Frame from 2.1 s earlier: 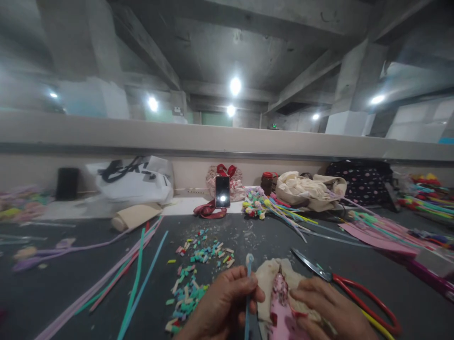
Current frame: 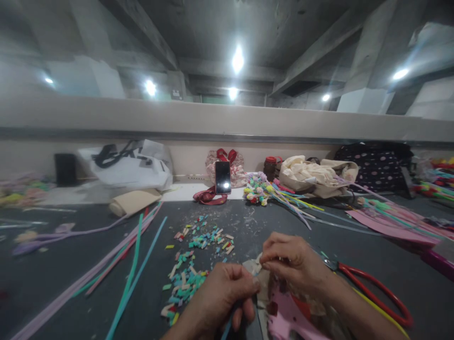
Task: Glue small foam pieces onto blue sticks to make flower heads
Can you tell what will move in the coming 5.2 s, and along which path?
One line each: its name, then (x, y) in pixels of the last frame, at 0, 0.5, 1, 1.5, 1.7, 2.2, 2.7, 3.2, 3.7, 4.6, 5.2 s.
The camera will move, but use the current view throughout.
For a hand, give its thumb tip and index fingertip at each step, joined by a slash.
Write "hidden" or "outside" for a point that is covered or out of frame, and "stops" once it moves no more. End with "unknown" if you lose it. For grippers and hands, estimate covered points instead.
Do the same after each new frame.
blue stick with cream flower head: (241, 302) (237, 302) (234, 297) (236, 297) (236, 298) (242, 299) (238, 295) (244, 294) (251, 297) (244, 289) (240, 284)
left hand: (261, 281)/(256, 298) (255, 266)/(257, 291) (253, 269)/(255, 291) (252, 268)/(253, 287) (254, 265)/(259, 290) (255, 267)/(252, 280) (254, 264)/(250, 277) (258, 270)/(254, 281) (261, 275)/(255, 283) (256, 263)/(250, 273) (251, 258)/(247, 266)
right hand: (266, 266)/(260, 271) (266, 263)/(255, 267) (265, 288)/(250, 262) (260, 277)/(249, 272) (261, 273)/(250, 272) (260, 276)/(249, 272) (273, 240)/(271, 244) (270, 243)/(273, 266) (267, 287)/(259, 272) (272, 275)/(257, 254) (265, 272)/(250, 261)

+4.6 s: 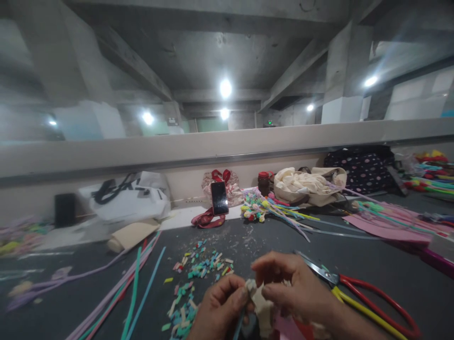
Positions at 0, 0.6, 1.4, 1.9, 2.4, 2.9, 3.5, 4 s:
left hand: (251, 287)/(248, 298) (246, 282)/(244, 291) (251, 289)/(249, 304) (251, 291)/(249, 310) (251, 290)/(248, 312) (249, 286)/(251, 311) (249, 293)/(248, 317) (252, 295)/(243, 283)
right hand: (269, 297)/(252, 277) (262, 296)/(246, 285) (255, 295)/(251, 291) (252, 305)/(242, 280) (253, 305)/(246, 296) (253, 300)/(247, 292) (250, 304)/(245, 299) (257, 316)/(244, 277)

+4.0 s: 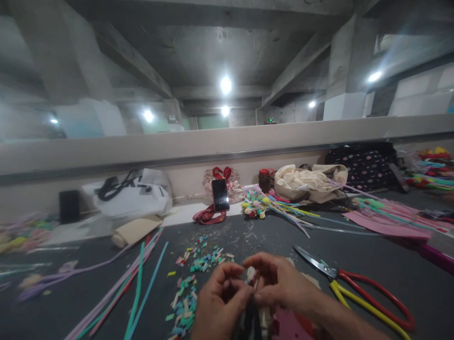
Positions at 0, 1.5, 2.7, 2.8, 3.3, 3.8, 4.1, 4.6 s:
blue stick with cream flower head: (243, 307) (208, 308) outside outside outside outside outside (205, 319)
left hand: (252, 287)/(243, 276) (223, 263)/(218, 255) unknown
right hand: (256, 307)/(244, 270) (261, 267)/(275, 284) outside (209, 328)/(202, 331) (206, 336)/outside (200, 302)/(197, 304) (219, 276)/(215, 282) (232, 286)/(224, 291)

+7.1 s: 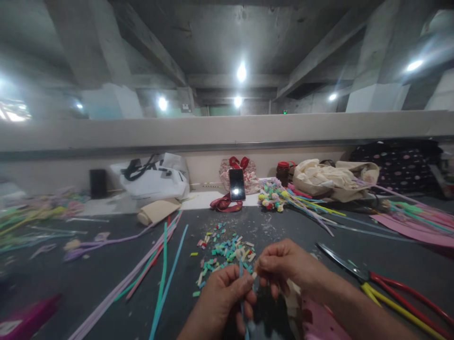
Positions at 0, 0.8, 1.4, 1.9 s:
blue stick with cream flower head: (243, 298) (236, 306) (240, 309) (243, 319)
pink glue gun: (318, 319) (318, 319) (318, 319) (329, 327)
left hand: (255, 275)/(252, 290) (248, 272)/(247, 293) (253, 280)/(251, 299) (261, 288)/(260, 310)
right hand: (260, 266)/(259, 277) (265, 261)/(252, 250) (258, 286)/(252, 286) (330, 304)/(330, 308)

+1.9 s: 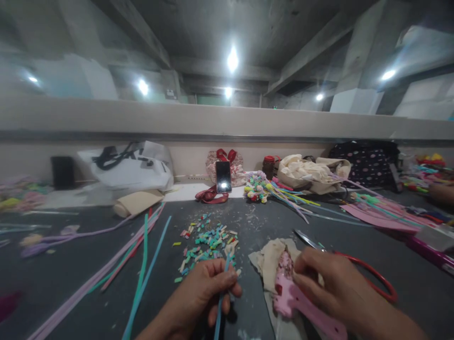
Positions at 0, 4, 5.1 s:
blue stick with cream flower head: (221, 297) (255, 269) (257, 274)
pink glue gun: (297, 297) (288, 293) (288, 293)
crumpled beige sheet: (284, 270) (284, 270) (300, 266)
left hand: (240, 269)/(238, 289) (267, 247)/(269, 264) (267, 253)/(270, 271)
right hand: (298, 278)/(298, 282) (301, 291)/(291, 283) (277, 235)/(277, 240)

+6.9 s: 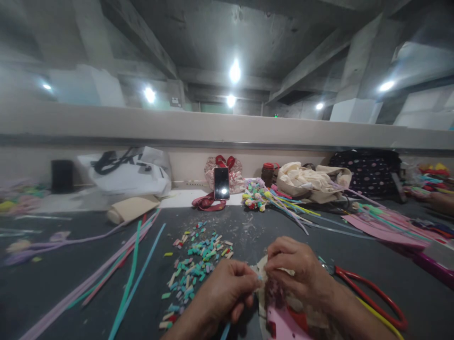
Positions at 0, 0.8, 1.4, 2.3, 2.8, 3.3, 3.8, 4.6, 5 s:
blue stick with cream flower head: (242, 303) (252, 293) (252, 293) (244, 283) (242, 278) (205, 310) (185, 307) (163, 316) (168, 312)
crumpled beige sheet: (292, 290) (289, 293) (288, 293) (285, 288) (291, 280) (295, 304) stops
left hand: (259, 282)/(257, 294) (262, 272)/(260, 282) (261, 271)/(259, 280) (254, 262)/(242, 268) (249, 259)/(244, 260) (205, 247)/(203, 254) (202, 251)/(198, 262) (176, 241)/(175, 247) (179, 241)/(178, 247)
right hand: (273, 273)/(267, 278) (264, 271)/(255, 263) (262, 266)/(255, 267) (264, 269)/(255, 263) (238, 283)/(231, 289) (238, 269)/(237, 274) (241, 262)/(240, 266) (241, 250)/(247, 256) (248, 252)/(254, 263)

